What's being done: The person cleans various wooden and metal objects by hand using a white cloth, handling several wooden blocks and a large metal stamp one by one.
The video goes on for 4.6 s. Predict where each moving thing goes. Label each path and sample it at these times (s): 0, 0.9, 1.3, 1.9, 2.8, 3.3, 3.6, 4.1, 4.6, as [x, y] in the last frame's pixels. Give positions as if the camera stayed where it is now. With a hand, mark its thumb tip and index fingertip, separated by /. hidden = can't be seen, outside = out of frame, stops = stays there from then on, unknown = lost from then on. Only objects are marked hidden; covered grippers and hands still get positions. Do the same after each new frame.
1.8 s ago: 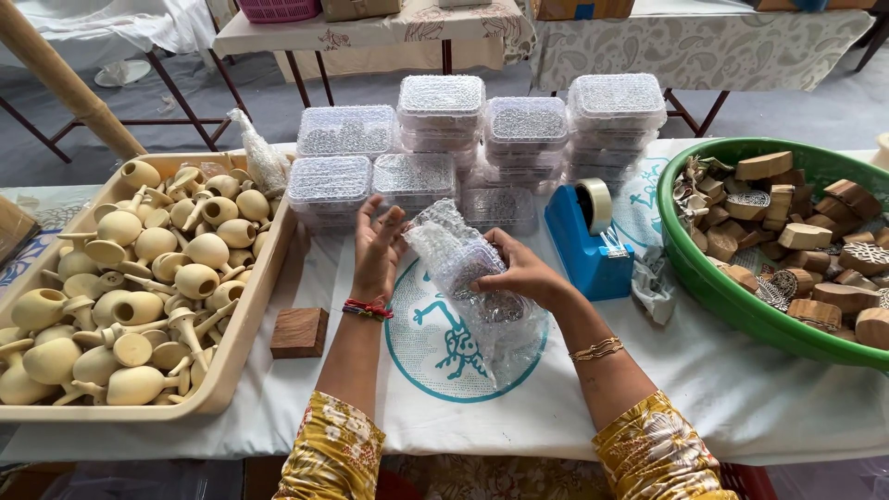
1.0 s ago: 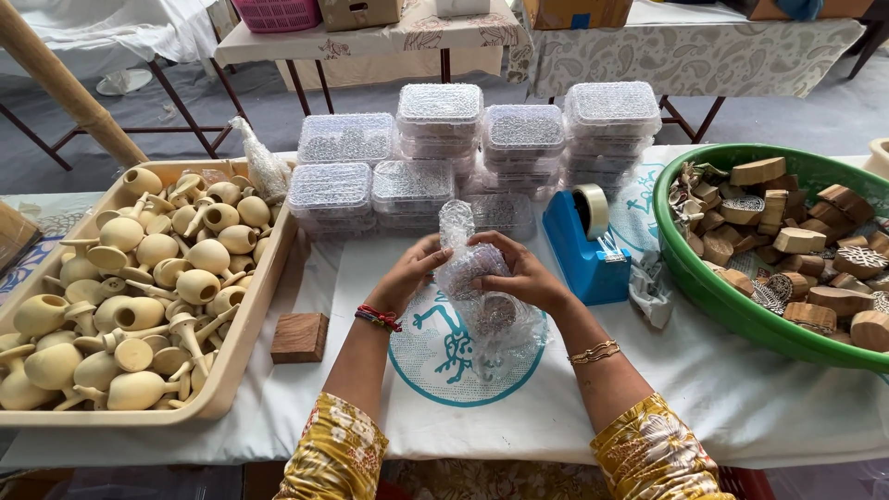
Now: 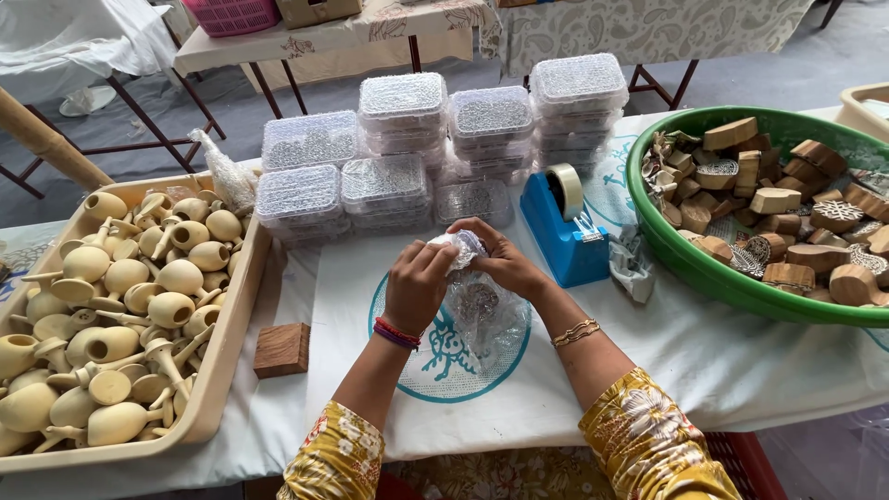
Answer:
bubble-wrapped clear plastic box: [467, 278] [470, 274] [467, 274] [479, 270] [476, 267] [476, 265] [439, 250] [430, 249] [432, 248]
left hand: [445, 262]/[454, 248] [450, 248]/[460, 250] [468, 262]/[468, 255] [488, 273]/[477, 252] [486, 272]/[473, 249] [487, 276]/[468, 244] [448, 246]/[433, 233] [432, 242]/[421, 228] [435, 241]/[423, 230]
right hand: [466, 268]/[448, 231] [476, 278]/[481, 275] [483, 282]/[496, 281] [481, 292]/[466, 226] [546, 226]/[554, 205] [584, 221]/[588, 226] [590, 207]/[593, 215] [588, 217]/[589, 217] [605, 250]/[605, 247]

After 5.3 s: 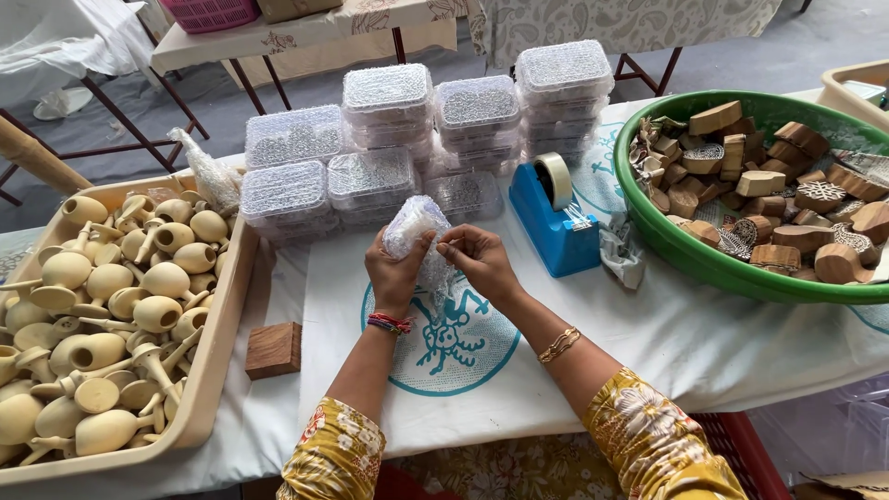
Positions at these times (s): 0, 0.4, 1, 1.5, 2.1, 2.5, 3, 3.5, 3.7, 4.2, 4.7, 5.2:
bubble-wrapped clear plastic box: [420, 237] [423, 236] [357, 219] [441, 207] [453, 231] [445, 244] [454, 237] [444, 235] [451, 238] [454, 241] [450, 250] [445, 250]
left hand: [431, 236]/[420, 227] [434, 238]/[423, 226] [323, 219]/[321, 204] [413, 235]/[418, 223] [444, 254]/[438, 220] [422, 236]/[427, 227] [439, 241]/[429, 206] [464, 254]/[441, 221] [449, 246]/[440, 221] [434, 235]/[419, 204] [432, 243]/[442, 231] [442, 250]/[438, 222]
right hand: [441, 247]/[441, 244] [441, 245]/[466, 229] [449, 272]/[453, 247] [472, 230]/[466, 223] [465, 248]/[464, 214] [452, 263]/[471, 209] [461, 242]/[473, 216] [472, 253]/[473, 187] [459, 251]/[466, 206] [469, 234]/[475, 222] [466, 247]/[458, 216] [467, 238]/[458, 212]

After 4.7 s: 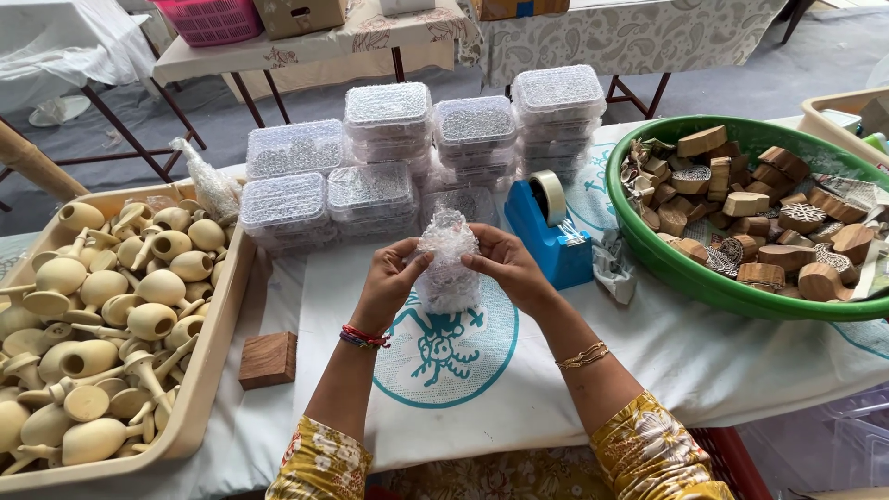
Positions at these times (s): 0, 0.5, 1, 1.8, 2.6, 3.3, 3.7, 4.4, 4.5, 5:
bubble-wrapped clear plastic box: [449, 262] [444, 262] [452, 266] [451, 270] [443, 268] [443, 241] [433, 243] [411, 240] [423, 251] [425, 253]
left hand: [431, 255]/[440, 244] [441, 262]/[437, 235] [450, 271]/[449, 238] [445, 268]/[450, 258] [450, 281]/[441, 258] [469, 285]/[472, 274] [456, 276]/[454, 255] [419, 246]/[397, 229] [427, 253]/[412, 236] [429, 254]/[412, 222]
right hand: [465, 260]/[457, 229] [465, 251]/[456, 226] [471, 258]/[465, 220] [456, 258]/[464, 233] [453, 282]/[450, 240] [569, 223]/[574, 223] [577, 213]/[578, 214] [570, 263]/[571, 260] [533, 254]/[534, 254] [450, 259]/[457, 240]

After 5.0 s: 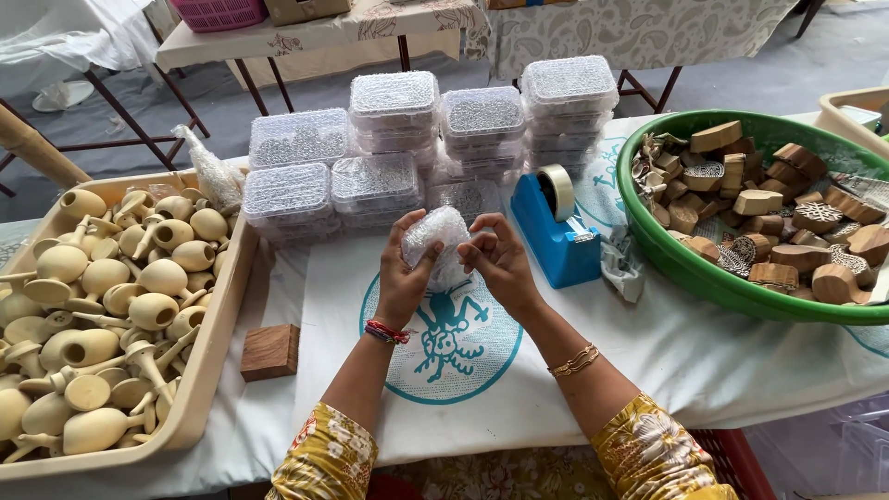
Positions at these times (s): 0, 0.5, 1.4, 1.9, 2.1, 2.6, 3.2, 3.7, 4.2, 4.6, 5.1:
bubble-wrapped clear plastic box: [438, 244] [448, 246] [447, 243] [445, 242] [443, 248] [456, 235] [458, 254] [457, 251] [488, 189] [473, 186] [465, 187]
left hand: [441, 246]/[425, 213] [453, 256]/[443, 220] [455, 255]/[446, 221] [449, 256]/[441, 219] [447, 259]/[421, 209] [423, 238]/[416, 216] [426, 238]/[426, 235] [411, 233]/[423, 239] [421, 241]/[402, 228] [423, 241]/[405, 226] [417, 242]/[409, 227]
right hand: [463, 251]/[470, 232] [462, 247]/[476, 237] [463, 247]/[483, 253] [464, 255]/[469, 228] [462, 271]/[464, 235] [453, 267]/[465, 253] [487, 236]/[477, 233] [484, 240]/[476, 226] [522, 173]/[516, 174] [504, 159]/[504, 164] [492, 164]/[508, 157]

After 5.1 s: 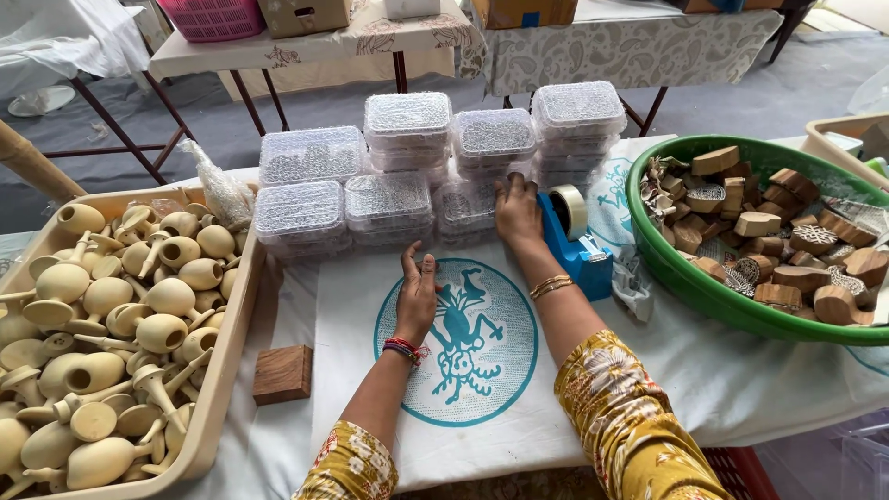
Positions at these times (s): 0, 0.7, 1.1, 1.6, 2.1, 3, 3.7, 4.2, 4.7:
leaf-shaped carved wooden stamp block: [714, 161] [714, 161] [714, 161] [709, 167] [702, 170] [481, 282] [489, 301] [485, 309] [447, 288]
oval carved wooden stamp block: [732, 196] [732, 196] [732, 196] [732, 196] [732, 196] [732, 196] [737, 230] [588, 257] [491, 295]
left hand: [427, 258]/[416, 243] [477, 287]/[466, 262] [476, 303]/[475, 278] [479, 301]/[477, 277] [485, 308]/[482, 281] [490, 306]/[485, 265] [486, 334]/[471, 308] [501, 350]/[495, 274] [468, 322]/[447, 242]
right hand: [497, 181]/[511, 174] [472, 231]/[474, 210] [633, 192]/[629, 179] [725, 203]/[706, 149] [689, 185]/[706, 155] [606, 250]/[593, 216] [724, 249]/[736, 198] [582, 297]/[564, 226] [490, 324]/[500, 263]

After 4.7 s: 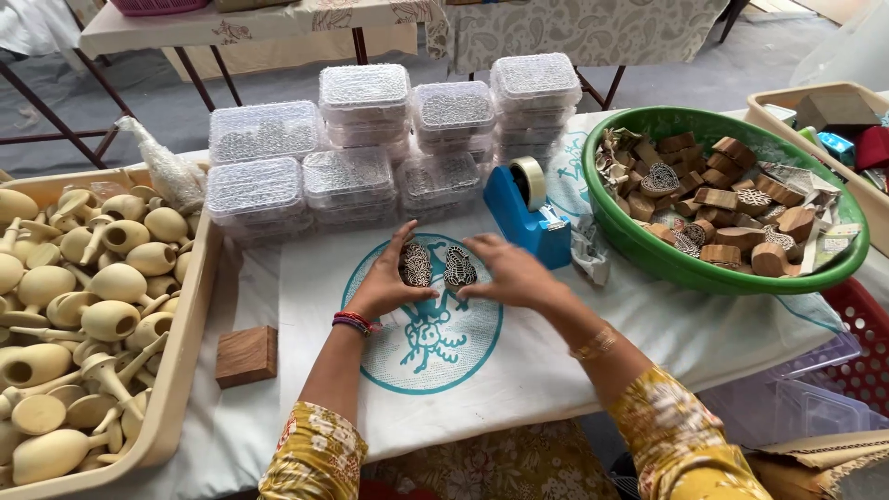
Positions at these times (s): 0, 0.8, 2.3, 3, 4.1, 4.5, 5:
white cleaning cloth: [590, 254] [546, 275] [425, 251] [407, 271] [415, 269] [416, 272] [422, 279]
leaf-shaped carved wooden stamp block: [415, 265] [418, 252] hidden [411, 232] [406, 237] hidden hidden
left hand: [437, 298]/[413, 220] [450, 289]/[419, 215] [397, 233]/[414, 223] [360, 232]/[408, 218] [361, 228]/[408, 222] [382, 231]/[425, 237] [394, 235]/[439, 246]
right hand: [460, 298]/[466, 238] [556, 292]/[560, 284] [426, 269]/[426, 248] [410, 293]/[402, 272] [417, 289]/[409, 266] [421, 290]/[410, 272] [429, 291]/[419, 281]

